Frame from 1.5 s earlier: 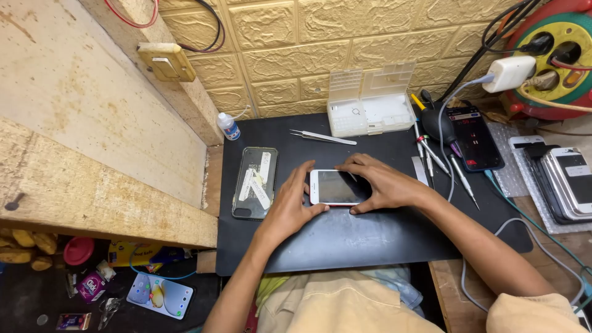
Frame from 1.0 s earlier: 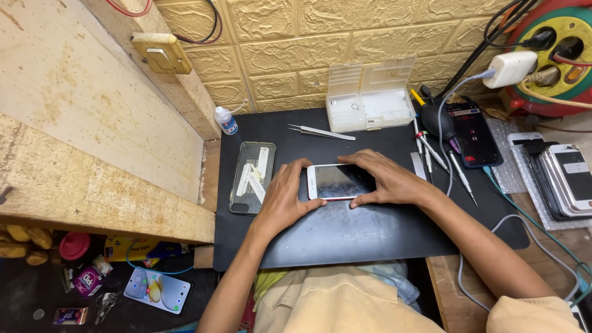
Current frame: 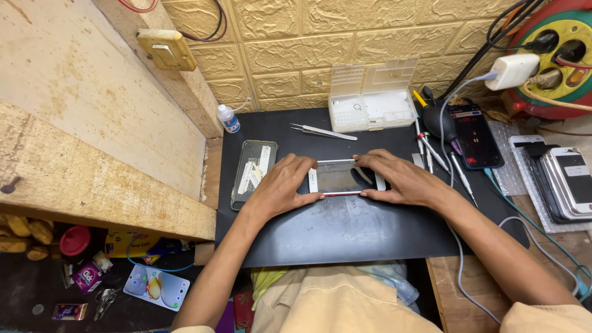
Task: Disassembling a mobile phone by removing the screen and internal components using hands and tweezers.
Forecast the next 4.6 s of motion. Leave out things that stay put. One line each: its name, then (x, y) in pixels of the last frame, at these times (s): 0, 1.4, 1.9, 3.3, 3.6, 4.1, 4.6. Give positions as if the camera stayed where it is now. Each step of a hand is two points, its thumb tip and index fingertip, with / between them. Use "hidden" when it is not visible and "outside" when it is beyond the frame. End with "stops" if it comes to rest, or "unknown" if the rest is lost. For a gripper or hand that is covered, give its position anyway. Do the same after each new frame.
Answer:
white phone screen assembly: (346, 177) (345, 149) (346, 147) stops
left hand: (320, 197)/(316, 168) (304, 159)/(311, 154) (305, 157)/(313, 150) stops
right hand: (360, 194)/(351, 163) (381, 138)/(377, 127) (392, 146)/(390, 140) (350, 170)/(354, 169) (350, 169)/(354, 166) (354, 175)/(351, 167) (441, 156)/(442, 152)

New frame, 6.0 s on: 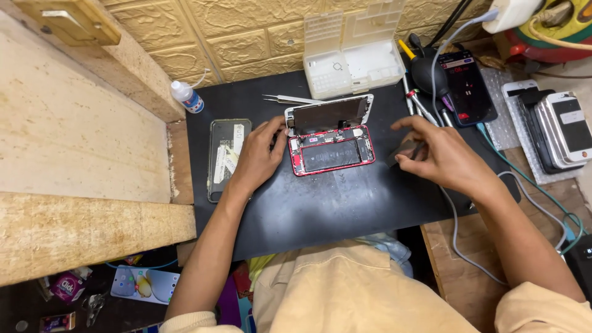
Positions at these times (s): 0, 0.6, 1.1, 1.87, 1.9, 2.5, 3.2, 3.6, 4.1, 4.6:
flat metal pry blade: (413, 153) hidden hidden hidden hidden (354, 170) hidden hidden (353, 171) hidden
right hand: (398, 161)/(393, 133) (355, 157)/(352, 155) (353, 161)/(350, 159) (354, 164)/(351, 164) (355, 165)/(352, 165) (365, 182)/(360, 181) (361, 165)/(359, 163) (360, 166)/(357, 162) (360, 181)/(356, 178) (365, 174)/(365, 172)

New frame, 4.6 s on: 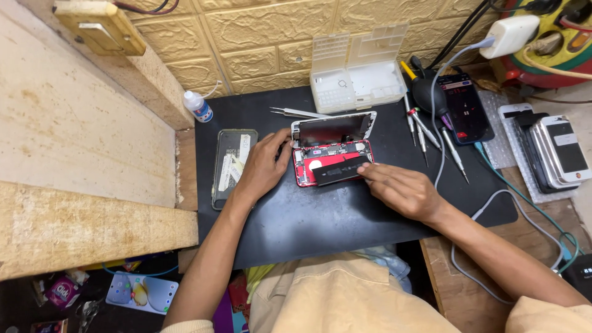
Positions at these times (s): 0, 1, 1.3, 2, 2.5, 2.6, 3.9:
black phone battery: (340, 170) (392, 131) (390, 136) stops
flat metal pry blade: hidden hidden (416, 157) (431, 136) (438, 136) (447, 133) hidden
right hand: (367, 185)/(367, 184) (397, 151)/(403, 154) (402, 151)/(406, 146) (422, 146)/(416, 140) (422, 145)/(421, 143) (440, 148)/(445, 145) (351, 147)/(351, 149)

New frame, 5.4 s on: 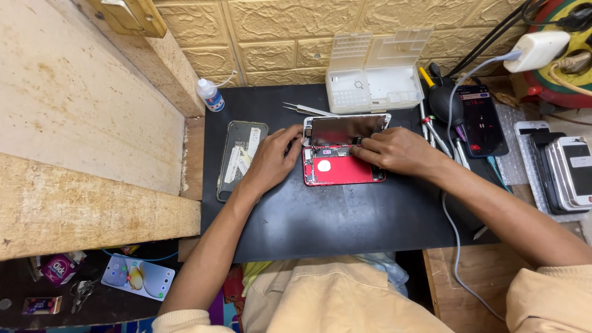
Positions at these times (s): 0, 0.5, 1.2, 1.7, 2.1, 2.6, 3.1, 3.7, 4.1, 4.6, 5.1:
white phone screen assembly: (346, 130) (346, 129) (347, 128) (347, 129) (347, 127) (346, 126) (346, 126) (342, 131) (348, 132) (308, 161) (286, 175)
left hand: (301, 138)/(310, 130) (301, 140)/(311, 131) (301, 138)/(310, 131) (301, 138)/(310, 130) (298, 139)/(308, 131) (298, 140)/(309, 131) (298, 140)/(309, 131) (299, 140)/(309, 131) (302, 140)/(311, 133) (271, 135)/(273, 116) (264, 137)/(273, 130)
right hand: (362, 151)/(359, 151) (362, 152)/(362, 151) (364, 150)/(359, 149) (342, 157)/(339, 153) (321, 158)/(325, 158) (320, 158)/(326, 156) (318, 155)/(322, 154) (367, 128)/(360, 113) (383, 116)/(378, 114) (347, 181)/(341, 159) (359, 186)/(359, 144)

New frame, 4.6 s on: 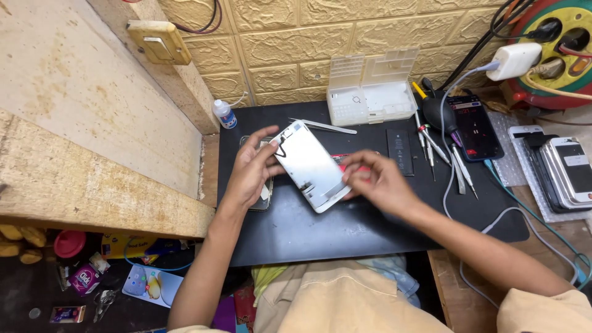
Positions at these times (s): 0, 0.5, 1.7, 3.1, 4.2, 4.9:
white phone screen assembly: (310, 166) (291, 182) (287, 184) (292, 175) (293, 176) (288, 167)
left hand: (276, 143)/(278, 128) (271, 147)/(278, 141) (270, 146)/(279, 141) (277, 150)/(269, 129) (295, 211)/(292, 180) (289, 200)/(280, 176)
right hand: (347, 183)/(340, 164) (359, 188)/(356, 149) (359, 122)/(362, 119) (365, 178)/(360, 144) (360, 179)/(355, 146) (359, 185)/(363, 158)

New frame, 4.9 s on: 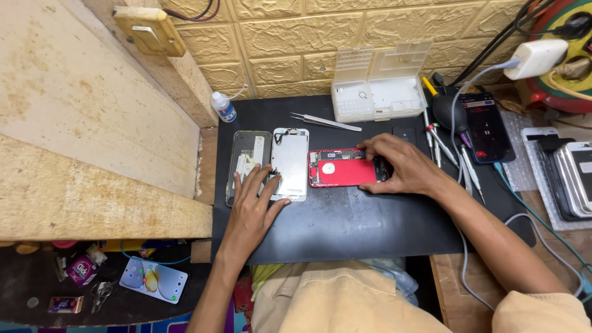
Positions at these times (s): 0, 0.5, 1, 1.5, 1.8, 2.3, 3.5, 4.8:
black phone battery: (404, 137) (416, 150) (422, 152) (422, 147) stops
silver tweezers: (327, 122) (327, 122) (327, 122) (327, 122) (327, 122) (327, 122) (327, 122) (386, 167)
left hand: (289, 201)/(281, 176) (342, 206)/(344, 158) (338, 197)/(344, 158) (338, 200)/(340, 162) (327, 209)/(314, 174) (323, 211)/(315, 191) (329, 209)/(323, 193) (327, 204)/(325, 191)
right hand: (363, 187)/(369, 160) (400, 169)/(396, 157) (402, 175)/(407, 158) (384, 195)/(387, 159) (443, 144)/(443, 133) (506, 175)/(492, 175) (484, 172)/(481, 162) (381, 169)/(381, 166)

